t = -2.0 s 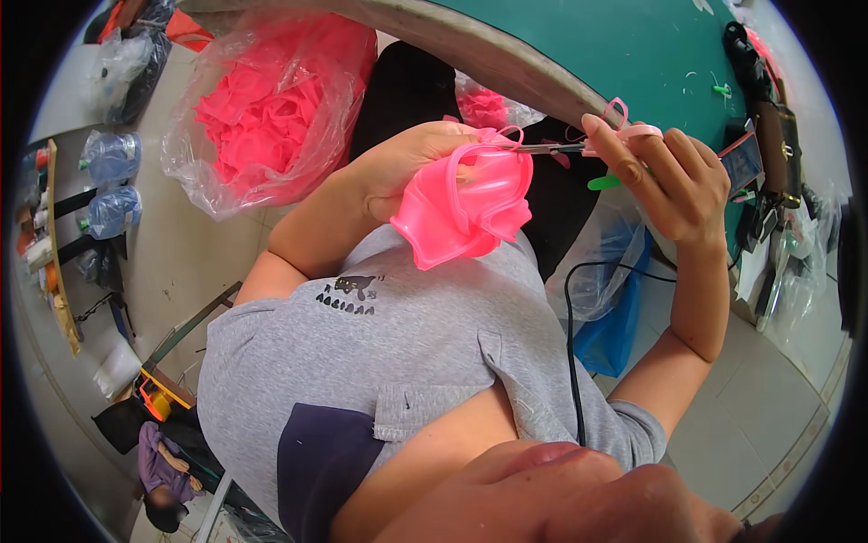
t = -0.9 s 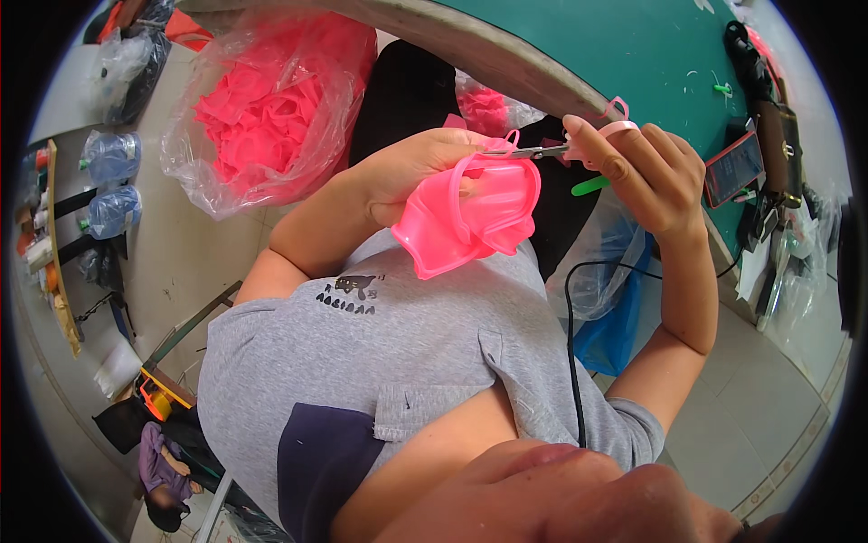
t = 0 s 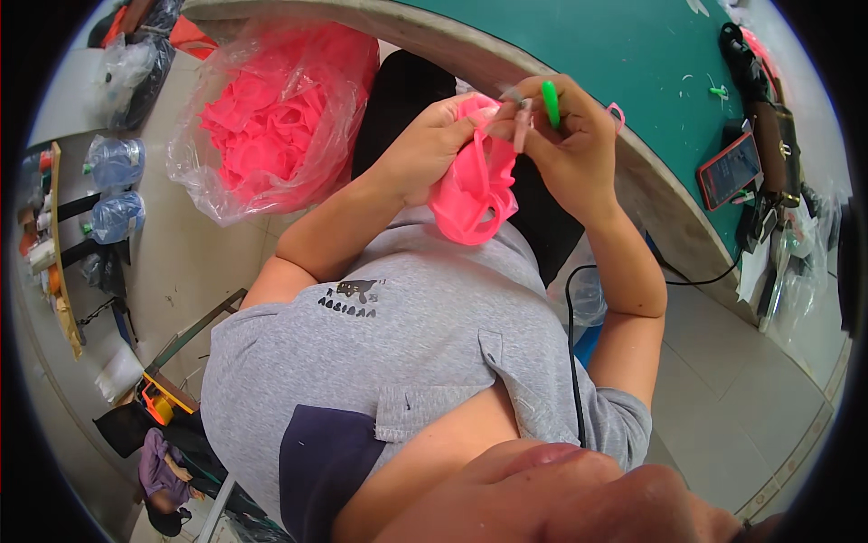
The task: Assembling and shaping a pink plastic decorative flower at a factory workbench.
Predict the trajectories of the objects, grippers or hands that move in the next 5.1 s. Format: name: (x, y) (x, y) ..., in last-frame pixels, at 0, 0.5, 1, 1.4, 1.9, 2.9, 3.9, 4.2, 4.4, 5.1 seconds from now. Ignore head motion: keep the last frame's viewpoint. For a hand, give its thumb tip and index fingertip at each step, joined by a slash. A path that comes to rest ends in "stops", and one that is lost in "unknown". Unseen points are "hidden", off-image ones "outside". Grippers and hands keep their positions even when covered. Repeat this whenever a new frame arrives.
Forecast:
pink molded plastic piece: (475, 176) (450, 140) (449, 140) (480, 125) (492, 147) (479, 139) (483, 182) (487, 176) (486, 168) (498, 171)
pink-handled scissors: (522, 115) (803, 173) (718, 130) (603, 103) (559, 95) (683, 122) (612, 84) (534, 95) (562, 143) (580, 152)
green-handled pick tool: (551, 103) (795, 183) (715, 147) (608, 123) (582, 97) (674, 131) (621, 92) (560, 105) (586, 174) (591, 172)
left hand: (488, 108)/(504, 117) (423, 78)/(453, 86) (411, 73)/(443, 78) (425, 82)/(472, 64) (453, 85)/(512, 109) (435, 96)/(489, 94) (501, 156)/(513, 141) (496, 126)/(511, 135) (486, 113)/(507, 125) (491, 108)/(508, 121)
right hand: (517, 124)/(519, 96) (773, 147)/(781, 146) unknown

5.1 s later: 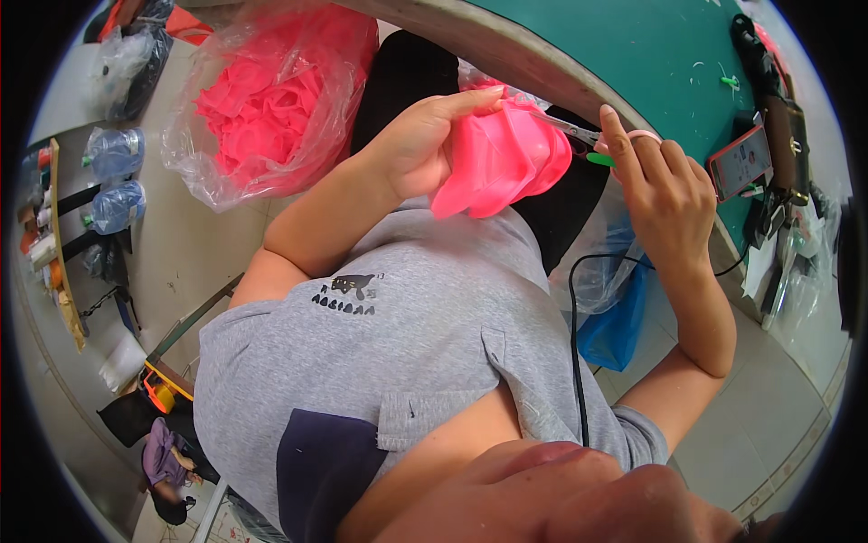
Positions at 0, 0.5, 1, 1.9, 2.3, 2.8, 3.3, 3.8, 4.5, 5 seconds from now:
pink molded plastic piece: (502, 155) (501, 158) (506, 157) (509, 166) (506, 168) (510, 175) (518, 145) (518, 145) (517, 101) (521, 90)
pink-handled scissors: (590, 137) (601, 131) (600, 126) (601, 132) (598, 132) (594, 135) (656, 68) (648, 68) stops
green-handled pick tool: (601, 159) (616, 159) (612, 152) (616, 158) (613, 156) (610, 161) (667, 64) (683, 124) (602, 183) (705, 186)
left hand: (495, 88)/(514, 102) (496, 83)/(527, 93) (497, 85)/(522, 98) (505, 92)/(529, 107) (504, 94)/(528, 112) (507, 100)/(536, 119) (499, 97)/(528, 111) (494, 95)/(531, 99) (492, 106)/(495, 81) (434, 83)/(445, 38)
right hand: (620, 154)/(606, 100) (629, 147)/(617, 95) (636, 142)/(615, 89) (632, 150)/(616, 97) (627, 141)/(612, 94) (627, 144)/(611, 97) (652, 71)/(663, 69) (677, 138)/(646, 145) (543, 141)/(552, 129) (689, 133)/(694, 125)

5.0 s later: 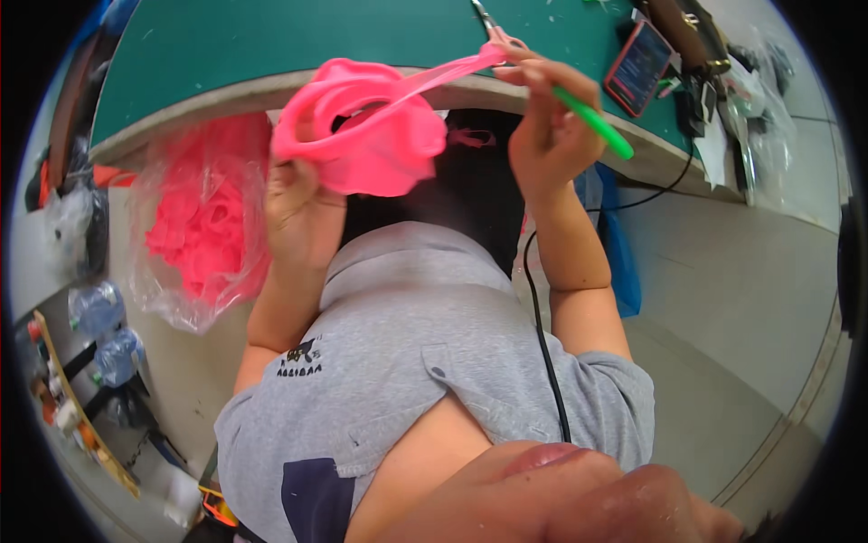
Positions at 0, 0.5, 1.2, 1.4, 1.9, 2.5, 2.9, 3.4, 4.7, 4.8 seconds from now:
pink molded plastic piece: (364, 133) (291, 146) (379, 174) (381, 159) (373, 157) (380, 172) (372, 186) (373, 205) (377, 216) (376, 216)
pink-handled scissors: (494, 30) (494, 30) (494, 30) (494, 30) (494, 30) (494, 30) (496, 31) (469, 65) (426, 176) (427, 175)
green-handled pick tool: (586, 117) (678, 128) (676, 112) (632, 113) (485, 178) (534, 147) (514, 63) (512, 90) (493, 175) (491, 176)
left hand: (299, 163)/(294, 118) (247, 204)/(242, 159) (297, 153)/(343, 132) (321, 144)/(376, 118) (318, 156)/(373, 106) (351, 182)/(374, 134) (349, 185)/(385, 159) (369, 177)/(396, 166) (381, 180)/(412, 176) (379, 182)/(409, 177)
right hand: (544, 77)/(544, 65) (656, 100)/(647, 91) (665, 83)/(664, 78) (617, 84)/(605, 79) (433, 161)/(457, 152) (466, 118)/(472, 90) (504, 52)/(516, 34) (497, 86)/(480, 57) (467, 176)/(425, 149) (465, 177)/(424, 150)

